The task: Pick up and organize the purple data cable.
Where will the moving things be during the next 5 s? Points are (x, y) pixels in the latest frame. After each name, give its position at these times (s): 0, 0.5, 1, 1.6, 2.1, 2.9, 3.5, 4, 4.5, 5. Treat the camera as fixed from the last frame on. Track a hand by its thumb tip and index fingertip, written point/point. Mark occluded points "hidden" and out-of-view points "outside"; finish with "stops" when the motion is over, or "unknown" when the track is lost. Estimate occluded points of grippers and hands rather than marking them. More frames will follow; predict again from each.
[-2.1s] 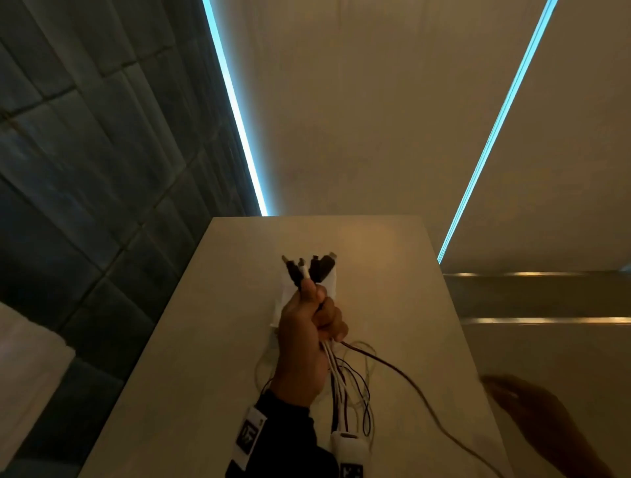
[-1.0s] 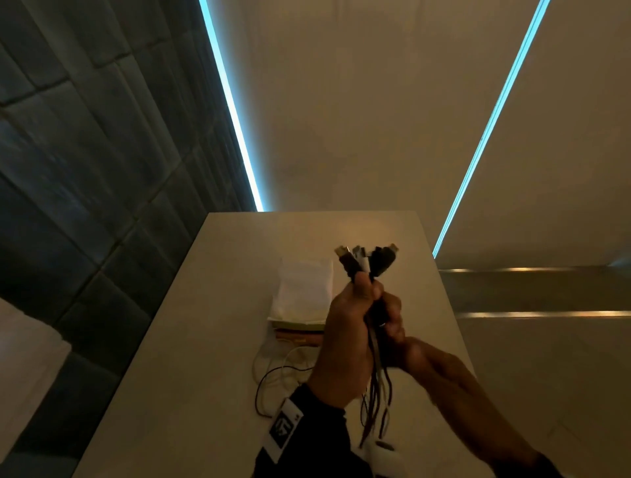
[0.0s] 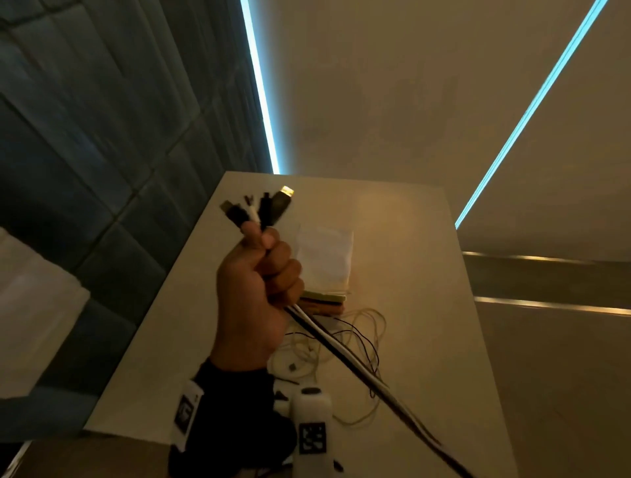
bundle of black and white data cables: hidden hidden hidden (315, 299) (255, 288) (269, 283) (261, 280) (251, 283) (269, 283) (261, 285)
thin dark purple data cable: (357, 340) (357, 340) (349, 343) (337, 347) (313, 319) (293, 287) (293, 292) (288, 302) (284, 279) (299, 276)

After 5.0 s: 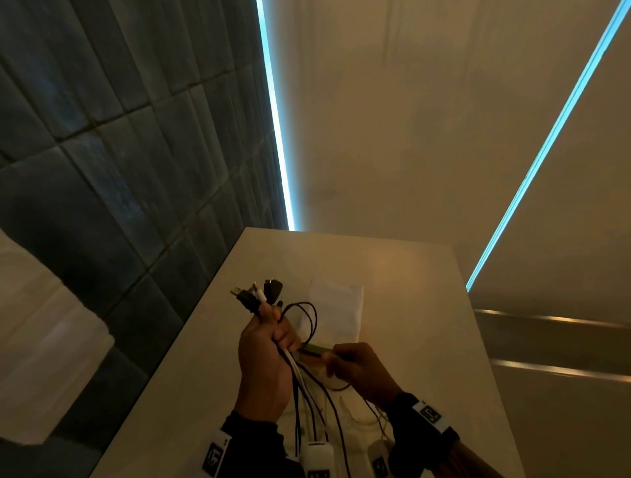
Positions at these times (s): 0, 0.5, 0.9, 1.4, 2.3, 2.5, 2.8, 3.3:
bundle of black and white data cables: (276, 338) (267, 343) (281, 347) (297, 342) (300, 357) (300, 358) (299, 359) (282, 359)
thin dark purple data cable: (311, 330) (301, 333) (308, 336) (323, 329) (330, 337) (331, 339) (330, 340) (316, 346)
thin pale orange data cable: (362, 412) (361, 413) (354, 399) (359, 407) (351, 396) (349, 404) (354, 375) (409, 351)
left hand: (267, 303)/(279, 318) (256, 310)/(268, 324) (273, 313)/(288, 326) (286, 306)/(296, 322) (287, 317)/(295, 329) (288, 320)/(296, 331) (289, 322)/(295, 333) (270, 323)/(276, 332)
right hand: (322, 353)/(331, 376) (340, 369)/(342, 382) (348, 344)/(350, 355) (329, 360)/(331, 352) (356, 352)/(356, 349) (347, 368)/(346, 364) (371, 331)/(371, 344) (414, 349)/(416, 352)

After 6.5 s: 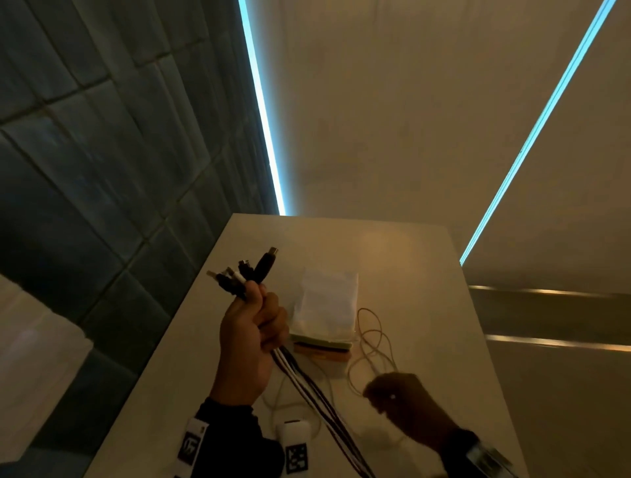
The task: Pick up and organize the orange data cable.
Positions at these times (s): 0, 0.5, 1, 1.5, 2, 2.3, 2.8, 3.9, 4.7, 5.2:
bundle of black and white data cables: (262, 323) (255, 335) (266, 343) (269, 337) (282, 332) (276, 331) (259, 333) (258, 334) (293, 342) (280, 335)
thin pale orange data cable: (373, 350) (373, 350) (383, 352) (386, 346) (387, 348) (386, 345) (384, 358) (380, 355) (366, 339) (362, 363)
left hand: (252, 283)/(264, 300) (245, 294)/(260, 312) (269, 307)/(283, 307) (270, 297)/(284, 310) (274, 295)/(291, 318) (267, 287)/(279, 311) (254, 291)/(264, 316) (248, 293)/(258, 316) (286, 303)/(303, 322) (272, 290)/(280, 311)
right hand: (390, 405)/(381, 415) (319, 416)/(320, 408) (317, 337)/(322, 346) (316, 343)/(316, 359) (316, 340)/(322, 358) (334, 358)/(340, 379) (354, 368)/(356, 387) (359, 359)/(355, 368) (360, 330)/(358, 347) (358, 375)/(363, 400)

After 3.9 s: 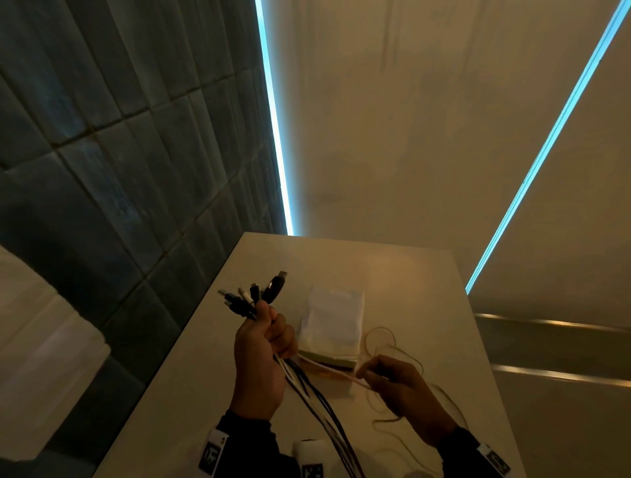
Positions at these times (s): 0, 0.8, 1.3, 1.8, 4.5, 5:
bundle of black and white data cables: (270, 342) (303, 352) (292, 343) (282, 344) (305, 340) (272, 347)
thin pale orange data cable: (385, 370) (371, 354) (367, 377) (392, 397) (353, 337) (392, 323)
left hand: (263, 303)/(272, 325) (297, 315)/(313, 333) (286, 301)/(293, 320) (279, 304)/(290, 325) (297, 298)/(305, 318) (268, 306)/(283, 324)
right hand: (364, 373)/(360, 382) (365, 343)/(364, 360) (363, 390)/(368, 414) (405, 400)/(404, 418) unknown

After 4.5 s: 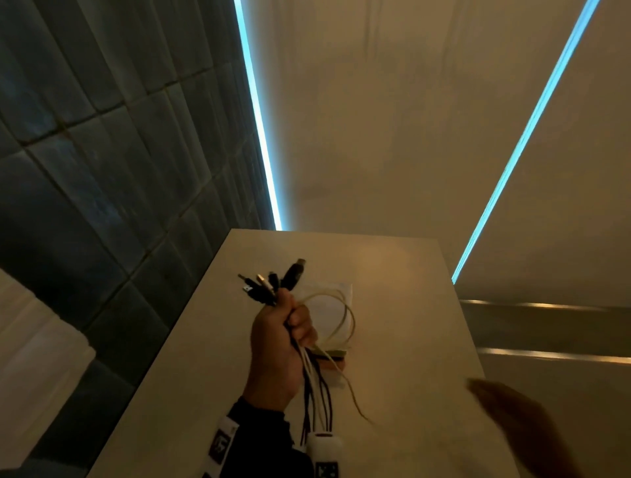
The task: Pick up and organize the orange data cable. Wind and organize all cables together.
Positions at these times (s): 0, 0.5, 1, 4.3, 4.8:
bundle of black and white data cables: (292, 330) (260, 340) (289, 322) (398, 292) (341, 279)
thin pale orange data cable: (340, 325) (378, 310) (360, 393) hidden hidden
left hand: (283, 290)/(292, 309) (255, 299)/(271, 317) (283, 283)/(291, 306) (395, 249)/(418, 262) (335, 226)/(340, 240)

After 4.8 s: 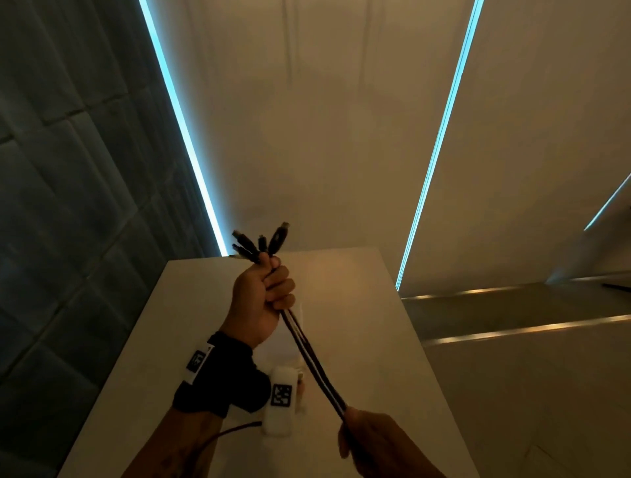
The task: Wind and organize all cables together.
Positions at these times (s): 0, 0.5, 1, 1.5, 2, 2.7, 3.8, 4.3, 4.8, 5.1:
bundle of black and white data cables: (281, 306) (325, 351) (334, 360) (311, 351) (334, 349) (269, 310) (289, 347) (323, 376) (334, 381) (333, 376)
left hand: (270, 251)/(276, 266) (315, 298)/(337, 328) (361, 371)/(358, 385) (309, 311)/(299, 356) (347, 304)/(360, 336) (261, 258)/(265, 297) (319, 308)/(309, 340) (361, 374)/(358, 380) (380, 399)/(379, 369) (364, 374)/(371, 372)
right hand: (342, 414)/(342, 463) (409, 284)/(417, 313) (361, 283)/(373, 308) (398, 316)/(401, 351) (341, 335)/(331, 328) (367, 390)/(342, 384) (404, 319)/(412, 338) (345, 295)/(349, 301) (349, 306)/(356, 309) (353, 299)/(360, 307)

